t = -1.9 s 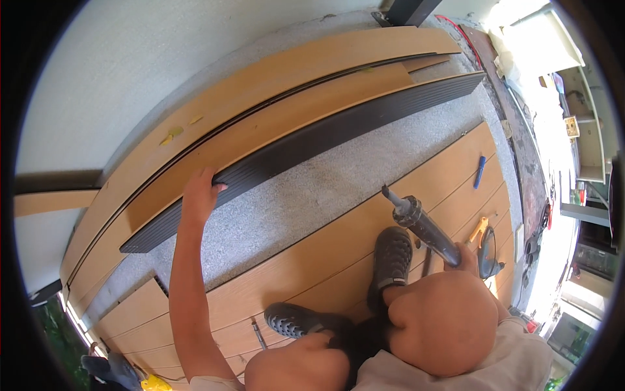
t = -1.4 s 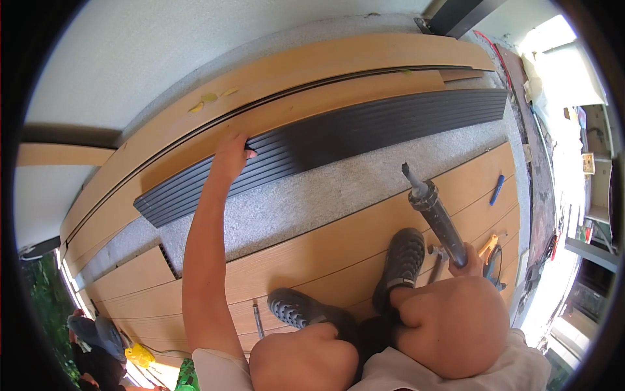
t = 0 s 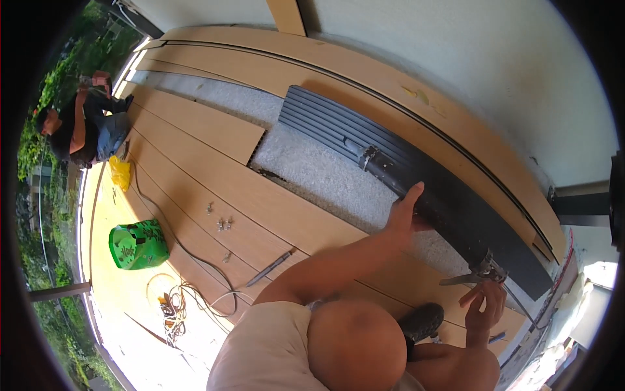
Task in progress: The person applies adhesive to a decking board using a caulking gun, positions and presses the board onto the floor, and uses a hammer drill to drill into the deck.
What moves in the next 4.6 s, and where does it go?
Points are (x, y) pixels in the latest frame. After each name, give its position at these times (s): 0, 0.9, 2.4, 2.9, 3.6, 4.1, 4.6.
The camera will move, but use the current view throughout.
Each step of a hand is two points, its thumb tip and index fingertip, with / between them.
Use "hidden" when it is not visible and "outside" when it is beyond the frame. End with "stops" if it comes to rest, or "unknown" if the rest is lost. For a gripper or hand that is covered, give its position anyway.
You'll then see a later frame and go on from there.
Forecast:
black caulking gun: (439, 217) (369, 157) (452, 254) (474, 280) (493, 320) (489, 335) (490, 347)
left hand: (422, 182)/(431, 193) (323, 113)/(345, 116) (442, 217)/(449, 237) (469, 231)/(456, 260) (503, 278)/(491, 295) (504, 303)/(488, 317) (506, 320)/(491, 330)
right hand: (478, 292)/(490, 282) (408, 224)/(410, 221) (466, 329)/(470, 316) (469, 350)/(469, 336) (471, 381)/(476, 367) outside/(458, 385) outside/(454, 389)

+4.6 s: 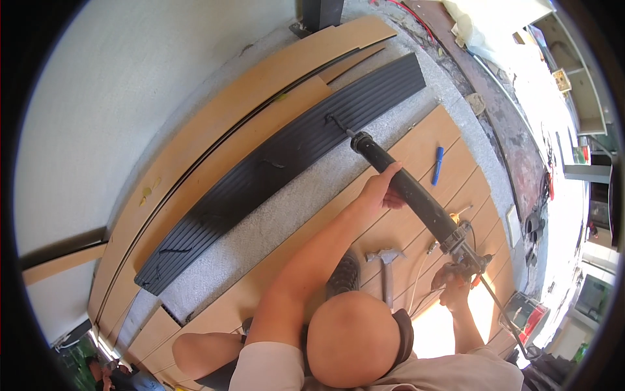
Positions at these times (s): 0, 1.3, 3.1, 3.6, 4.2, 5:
black caulking gun: (422, 202) (445, 174) (334, 233) (254, 237) (262, 228) (279, 242)
left hand: (399, 163)/(404, 186) (435, 138)/(438, 157) (305, 222)/(323, 219) (220, 238)/(234, 226) (223, 244)/(239, 239) (241, 244)/(253, 228)
right hand: (447, 274)/(442, 272) (457, 250)/(452, 239) (412, 288)/(411, 276) (350, 257)/(339, 245) (358, 216)/(348, 205) (396, 261)/(375, 235)

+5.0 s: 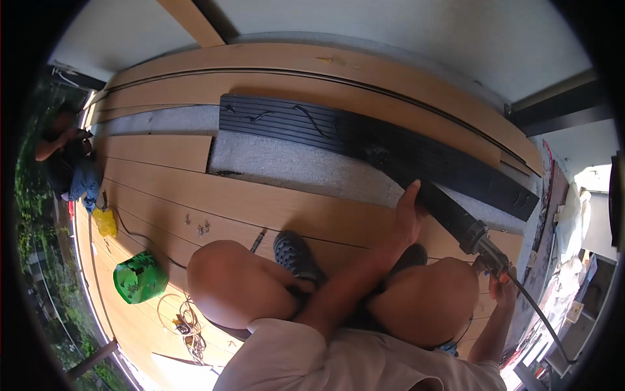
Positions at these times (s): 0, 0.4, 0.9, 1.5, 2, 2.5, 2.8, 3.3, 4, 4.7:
tan decking board with black ribbed underside: (391, 145) (391, 145) (391, 145) (391, 145) (391, 145) (391, 145) (391, 145) (391, 145) (401, 169) (385, 172)
black caulking gun: (444, 210) (433, 203) (345, 167) (323, 168) (441, 176) (466, 232) (488, 244) (501, 299) (500, 312) (520, 277)
left hand: (414, 182)/(424, 182) (412, 181)/(413, 180) (322, 139)/(337, 136) (320, 143)/(338, 139) (445, 166)/(436, 163) (460, 236)/(451, 236) (459, 242)/(453, 237) (405, 124)/(400, 119) (391, 136)/(390, 130) (391, 165)/(393, 156)
right hand: (508, 278)/(489, 261) (478, 273)/(472, 247) (405, 213)/(409, 207) (438, 206)/(422, 201) (476, 257)/(477, 242) (448, 276)/(461, 274) (457, 269)/(467, 269) (489, 294)/(485, 300) (490, 303)/(486, 307) (485, 185)/(479, 200)

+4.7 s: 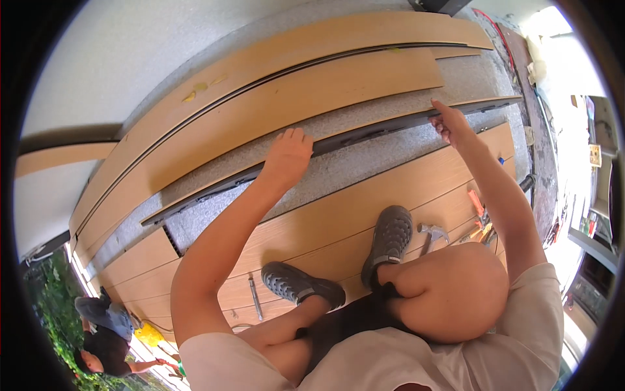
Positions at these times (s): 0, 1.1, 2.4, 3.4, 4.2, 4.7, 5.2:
tan decking board with black ribbed underside: (327, 142) (321, 172) (311, 158) (323, 164) (356, 155) (350, 151) (349, 153)
left hand: (308, 154)/(305, 145) (268, 167)/(266, 172) (278, 146)/(266, 150) (287, 157)/(276, 157) (269, 170)/(264, 169) (268, 174)/(261, 163) (268, 185)/(262, 166)
right hand: (431, 100)/(434, 119) (459, 115)/(463, 133) (457, 124)/(449, 123) (443, 134)/(438, 135) (422, 145)/(424, 156) (412, 143)/(415, 153) (404, 111)/(410, 108)

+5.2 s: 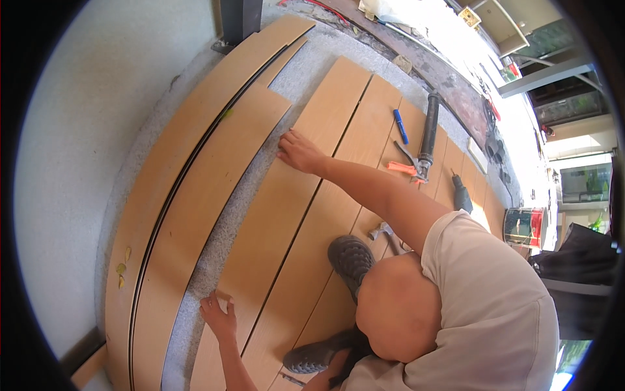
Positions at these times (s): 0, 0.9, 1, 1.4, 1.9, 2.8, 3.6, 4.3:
tan decking board with black ribbed underside: (271, 217) (234, 314) (233, 322) (229, 323) (225, 337) (223, 339) (225, 346) (228, 340)
left hand: (230, 302)/(213, 292) (207, 346)/(198, 347) (206, 347)/(200, 348) (205, 344)/(201, 343) (191, 349)/(178, 351) (189, 358)/(180, 367) (195, 370)/(196, 383) (223, 378)/outside
right hand: (278, 154)/(281, 147) (261, 192)/(248, 188) (242, 235)/(229, 236) (224, 303)/(211, 301) (227, 303)/(212, 305) stops

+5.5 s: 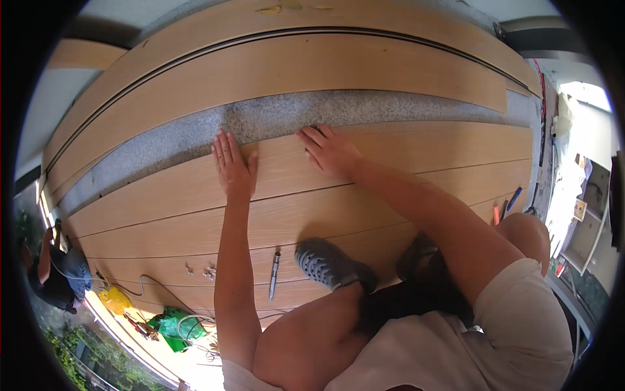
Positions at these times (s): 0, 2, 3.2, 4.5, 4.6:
tan decking board with black ribbed underside: (342, 154) (303, 248) stops
left hand: (250, 152)/(223, 136) (279, 246)/(275, 236) (236, 231)/(234, 227) (289, 338)/(281, 324) (305, 348)/(296, 332)
right hand: (309, 154)/(300, 134) (510, 228)/(509, 224) (496, 174)/(495, 174) (468, 150)/(470, 143) (476, 154)/(478, 146)

